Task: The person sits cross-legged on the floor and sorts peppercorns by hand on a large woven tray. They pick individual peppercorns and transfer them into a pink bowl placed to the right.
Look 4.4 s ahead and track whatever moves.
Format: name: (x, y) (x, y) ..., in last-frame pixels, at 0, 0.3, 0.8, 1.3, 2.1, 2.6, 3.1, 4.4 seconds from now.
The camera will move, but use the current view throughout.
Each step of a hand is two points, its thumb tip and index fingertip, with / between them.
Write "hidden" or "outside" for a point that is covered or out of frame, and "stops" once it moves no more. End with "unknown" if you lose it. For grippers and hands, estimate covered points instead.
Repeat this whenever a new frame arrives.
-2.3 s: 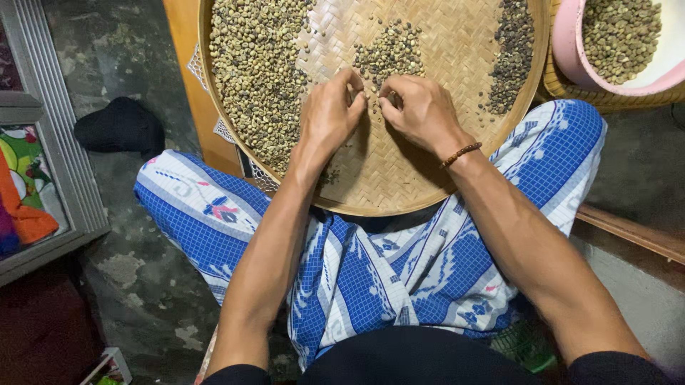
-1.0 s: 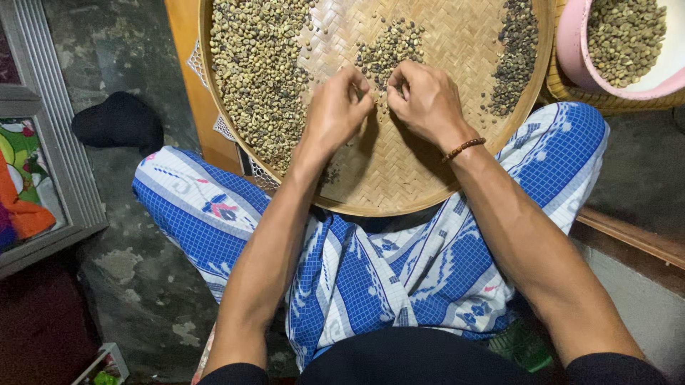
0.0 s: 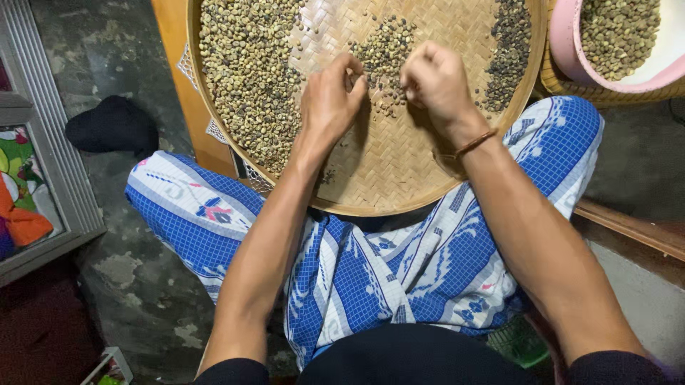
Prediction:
handful of pale peppercorns: hidden (420, 79) (429, 83) (438, 87) hidden hidden (449, 77) (471, 94)
left hand: (357, 78)/(358, 74) (358, 74)/(357, 76) (320, 63)/(325, 75) (377, 98)/(368, 101) (379, 87)/(382, 94) (394, 96)/(388, 96) (392, 103)/(389, 108) (378, 76)/(387, 82)
right hand: (407, 66)/(409, 73) (399, 76)/(402, 78) (364, 100)/(364, 91) (430, 67)/(431, 68) (420, 96)/(413, 87) (408, 97)/(412, 91) (427, 76)/(432, 77) (466, 70)/(466, 77)

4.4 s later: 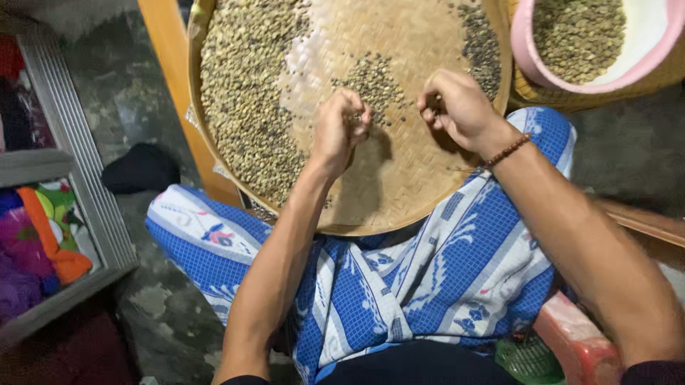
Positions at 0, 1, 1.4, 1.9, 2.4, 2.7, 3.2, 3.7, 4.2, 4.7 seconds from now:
small pile of mixed peppercorns: (371, 83) (371, 83) (371, 83) (373, 81) (360, 79) (362, 73) stops
left hand: (350, 101)/(359, 105) outside (460, 29)/(453, 27) (402, 122)/(373, 74) (402, 134)/(392, 87) (392, 121)/(382, 84) (382, 98)/(380, 87) (372, 93)/(368, 90) (356, 102)/(358, 101) (373, 104)/(376, 102)
right hand: (430, 85)/(429, 92) (666, 9)/outside (485, 70)/(484, 76) (424, 104)/(418, 91) (413, 94)/(412, 89) (408, 96)/(409, 92) (402, 99)/(406, 92) (394, 99)/(396, 89) (395, 99)/(403, 99) (398, 111)/(401, 108)

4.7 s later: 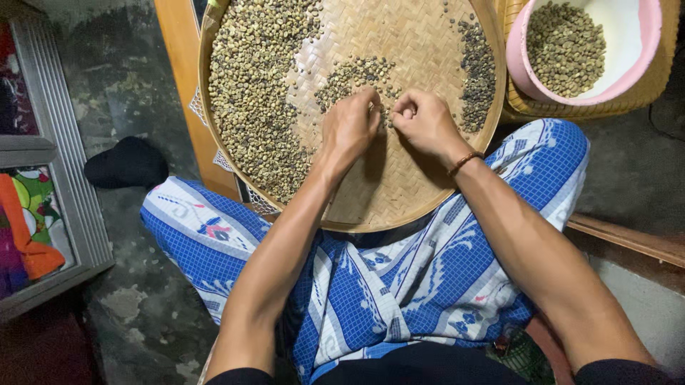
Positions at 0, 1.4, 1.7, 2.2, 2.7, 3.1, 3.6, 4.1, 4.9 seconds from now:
left hand: (371, 106)/(374, 105) (366, 102)/(363, 100) (372, 112)/(376, 109) (373, 112)/(373, 108) (372, 97)/(371, 93) (376, 105)/(375, 110) (360, 82)/(360, 85) (362, 82)/(365, 82) (368, 92)/(367, 94)
right hand: (395, 114)/(397, 112) (401, 114)/(406, 111) (421, 78)/(422, 81) (400, 107)/(401, 103) (412, 80)/(412, 84) (405, 108)/(405, 102) (414, 88)/(414, 87) (401, 97)/(402, 92) (427, 71)/(435, 71)

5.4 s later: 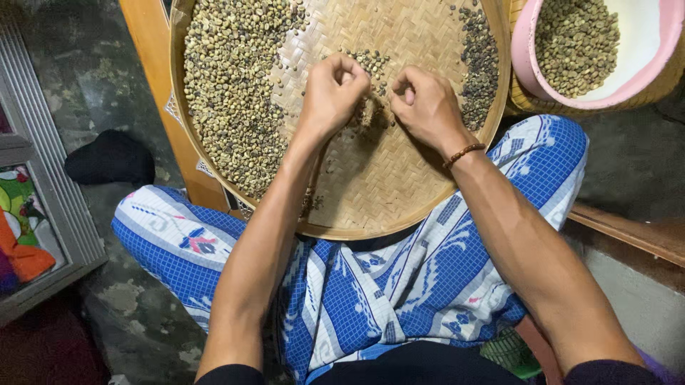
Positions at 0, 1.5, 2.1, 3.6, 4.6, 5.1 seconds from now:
handful of pale peppercorns: hidden (432, 70) (414, 83) hidden (414, 72) (410, 69)
left hand: (361, 77)/(362, 77) (354, 80)/(355, 85) (356, 83)/(356, 70) (359, 73)/(358, 70) (358, 73)/(361, 81) (350, 58)/(350, 60)
right hand: (398, 97)/(400, 93) (410, 69)/(412, 67) (397, 82)/(395, 83) (381, 85)/(390, 76) (393, 72)/(397, 73) (396, 73)/(396, 73)

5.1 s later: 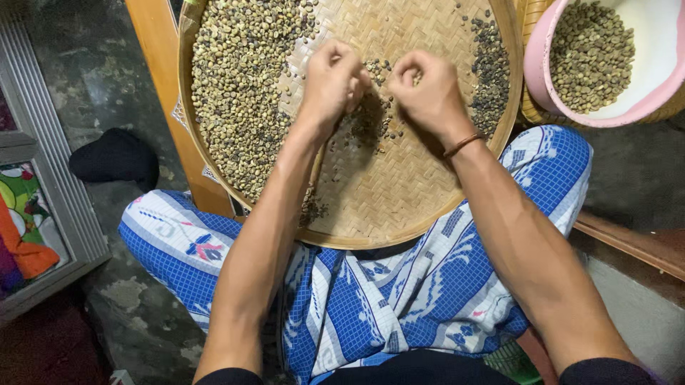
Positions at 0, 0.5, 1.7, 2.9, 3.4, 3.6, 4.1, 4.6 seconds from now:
left hand: (355, 65)/(354, 66) (375, 84)/(377, 85) (355, 56)/(356, 55) (356, 73)/(358, 70) (364, 80)/(366, 74) (359, 85)/(369, 92) (357, 69)/(358, 70) (362, 73)/(366, 73)
right hand: (400, 81)/(400, 81) (397, 83)/(401, 73) (424, 49)/(428, 54) (401, 79)/(393, 77) (398, 75)/(400, 70) (424, 60)/(430, 59) (384, 88)/(384, 86) (414, 64)/(415, 61)

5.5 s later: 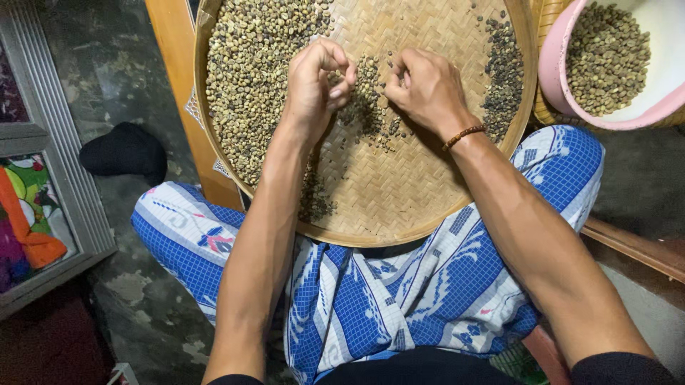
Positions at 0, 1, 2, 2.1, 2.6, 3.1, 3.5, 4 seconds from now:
small pile of mixed peppercorns: (370, 101) (370, 101) (384, 92) (373, 92) (368, 88) (377, 109) stops
left hand: (333, 54)/(342, 62) outside (310, 73)/(323, 80) (318, 81)/(323, 84) (367, 112)/(362, 105) (348, 79)/(351, 88) (346, 86)/(345, 90) (337, 72)/(336, 70)
right hand: (396, 76)/(402, 77) outside (350, 122)/(342, 73) (359, 129)/(348, 86) (376, 125)/(368, 95) (383, 67)/(385, 63) (393, 63)/(396, 61) (390, 65)/(396, 63)

